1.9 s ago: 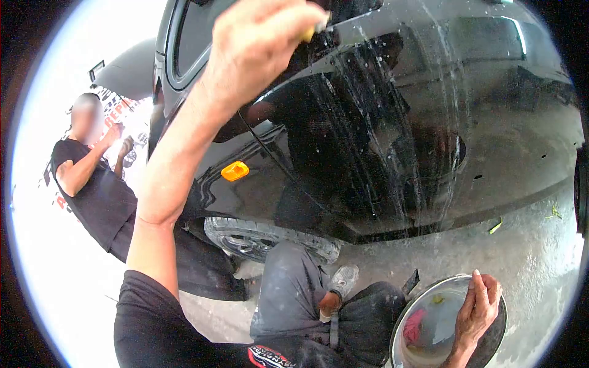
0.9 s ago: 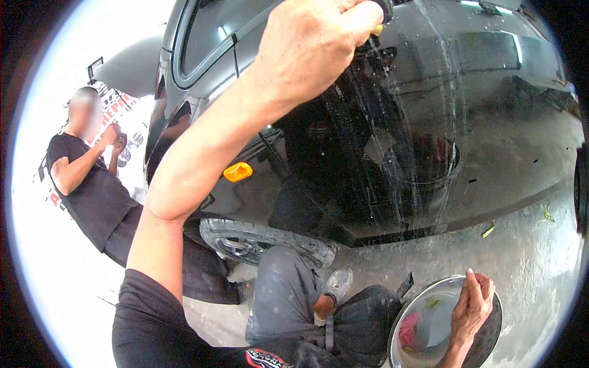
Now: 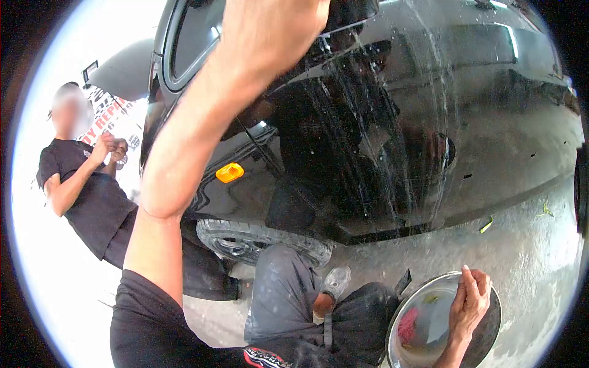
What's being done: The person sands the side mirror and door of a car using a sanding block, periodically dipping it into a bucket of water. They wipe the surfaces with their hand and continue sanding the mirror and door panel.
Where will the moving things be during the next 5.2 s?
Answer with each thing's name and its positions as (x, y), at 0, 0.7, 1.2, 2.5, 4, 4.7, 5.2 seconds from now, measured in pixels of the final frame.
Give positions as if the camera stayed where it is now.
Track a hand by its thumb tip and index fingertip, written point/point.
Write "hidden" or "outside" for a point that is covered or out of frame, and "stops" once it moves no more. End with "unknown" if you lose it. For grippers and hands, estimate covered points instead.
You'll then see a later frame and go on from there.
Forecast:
yellow sanding block with dark sandpaper: hidden hidden hidden (410, 34) (297, 15) outside outside
left hand: outside outside (465, 169)/(469, 146) (294, 139)/(278, 73) (355, 285)/(365, 275) (356, 285)/(366, 276) (359, 286)/(370, 278)
right hand: (467, 280)/(467, 267) (461, 283)/(463, 270) (451, 286)/(460, 269) (390, 54)/(392, 36) (289, 29)/(305, 19) (270, 0)/outside (261, 5)/(279, 0)

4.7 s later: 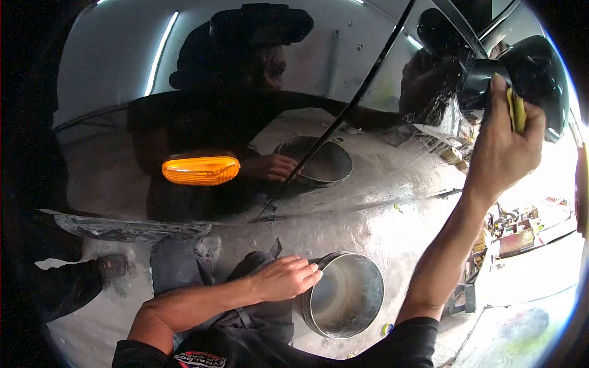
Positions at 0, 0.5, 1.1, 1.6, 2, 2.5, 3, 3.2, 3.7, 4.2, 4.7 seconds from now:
yellow sanding block with dark sandpaper: (515, 109) (512, 98) (496, 84) (510, 108) (499, 103) (500, 96) (498, 84) (492, 104) (522, 111) (513, 126) (509, 132)
left hand: (311, 281)/(319, 272) (308, 280)/(316, 272) (305, 280)/(313, 273) (305, 281)/(313, 273) (307, 280)/(315, 271) (306, 281)/(314, 273) (306, 281)/(313, 273) (303, 283)/(311, 274) (300, 278)/(310, 270) stops
right hand: (492, 80)/(499, 100) (488, 71)/(494, 95) (469, 68)/(481, 83) (485, 83)/(495, 96) (478, 83)/(490, 90) (474, 75)/(484, 90) (472, 69)/(485, 83) (467, 80)/(479, 93) (500, 77)/(505, 97) (501, 90)/(498, 104) (491, 101)/(492, 115)

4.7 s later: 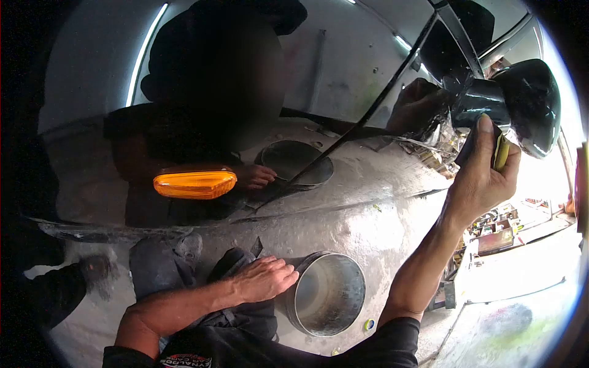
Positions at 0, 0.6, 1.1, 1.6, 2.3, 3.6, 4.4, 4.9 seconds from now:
yellow sanding block with dark sandpaper: (498, 151) (500, 141) (496, 122) (537, 160) (514, 124) (541, 158) (487, 133) (504, 135)
right hand: (483, 121)/(483, 133) (501, 142)/(508, 117) (503, 133)/(503, 101) (520, 137)/(528, 130) (512, 107)/(517, 115) (527, 125)/(539, 130) (463, 110)/(471, 119) (488, 106)/(491, 111)

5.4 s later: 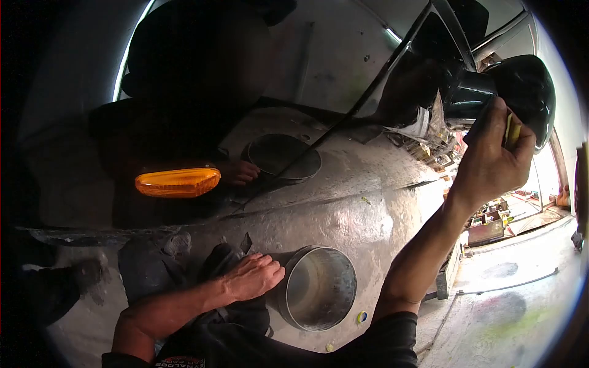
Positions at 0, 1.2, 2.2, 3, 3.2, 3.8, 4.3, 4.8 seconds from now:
yellow sanding block with dark sandpaper: (511, 132) (489, 133) hidden (495, 130) (483, 122) (490, 119) (442, 225) hidden
left hand: (273, 276)/(281, 269) (274, 276)/(275, 274) (271, 274)/(271, 273) (273, 276)/(273, 273) (273, 276)/(272, 274) (274, 278)/(274, 275) (327, 284)/(348, 264) (485, 144)/(507, 107)
right hand: (500, 98)/(499, 111) (490, 133)/(492, 105) (476, 116)/(466, 91) (478, 105)/(482, 105) (465, 95)/(474, 105) (466, 91)/(475, 99) (448, 208)/(442, 221) (291, 297)/(283, 293)

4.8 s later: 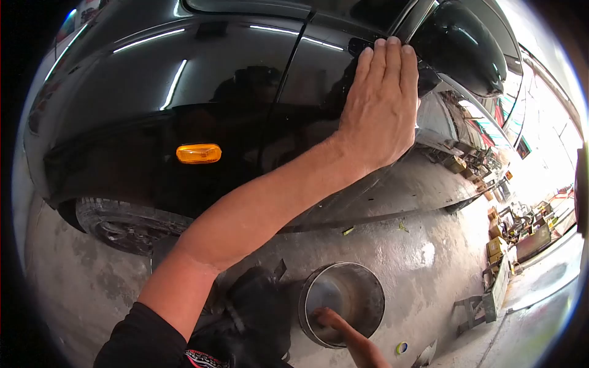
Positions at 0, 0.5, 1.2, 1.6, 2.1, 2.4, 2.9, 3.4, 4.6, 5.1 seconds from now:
yellow sanding block with dark sandpaper: hidden hidden (424, 131) (433, 187) (382, 237) (382, 230) (386, 202) (400, 116) (403, 121) (398, 115)
left hand: (415, 97)/(409, 53) (381, 132)/(391, 98) (367, 131)/(397, 107) (374, 121)/(407, 97) (399, 147)/(426, 111) (373, 172)/(396, 148) (394, 227)/(398, 192) (403, 119)/(412, 114) (404, 113)/(404, 113) (401, 113)/(399, 110)
right hand: (319, 319)/(312, 315) (314, 318)/(312, 316) (433, 140)/(428, 129) (431, 184)/(430, 174) (382, 234)/(381, 227) (383, 228)/(384, 223) (353, 223)/(383, 204) (346, 260)/(347, 251) (360, 260)/(362, 251) (363, 260)/(366, 252)

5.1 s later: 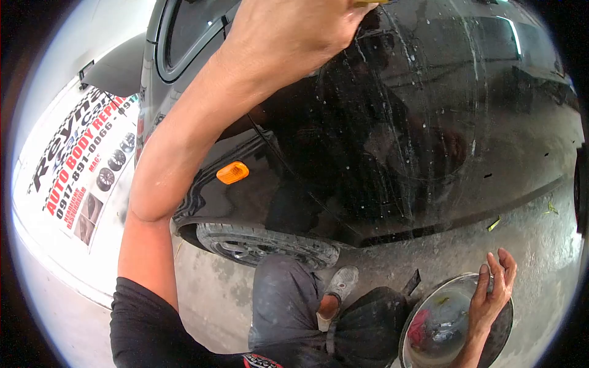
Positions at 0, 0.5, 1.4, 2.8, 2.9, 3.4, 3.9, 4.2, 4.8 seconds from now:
yellow sanding block with dark sandpaper: (370, 2) (372, 3) (377, 6) hidden hidden hidden outside hidden hidden
left hand: outside outside outside outside (370, 4)/(359, 2) outside outside unknown

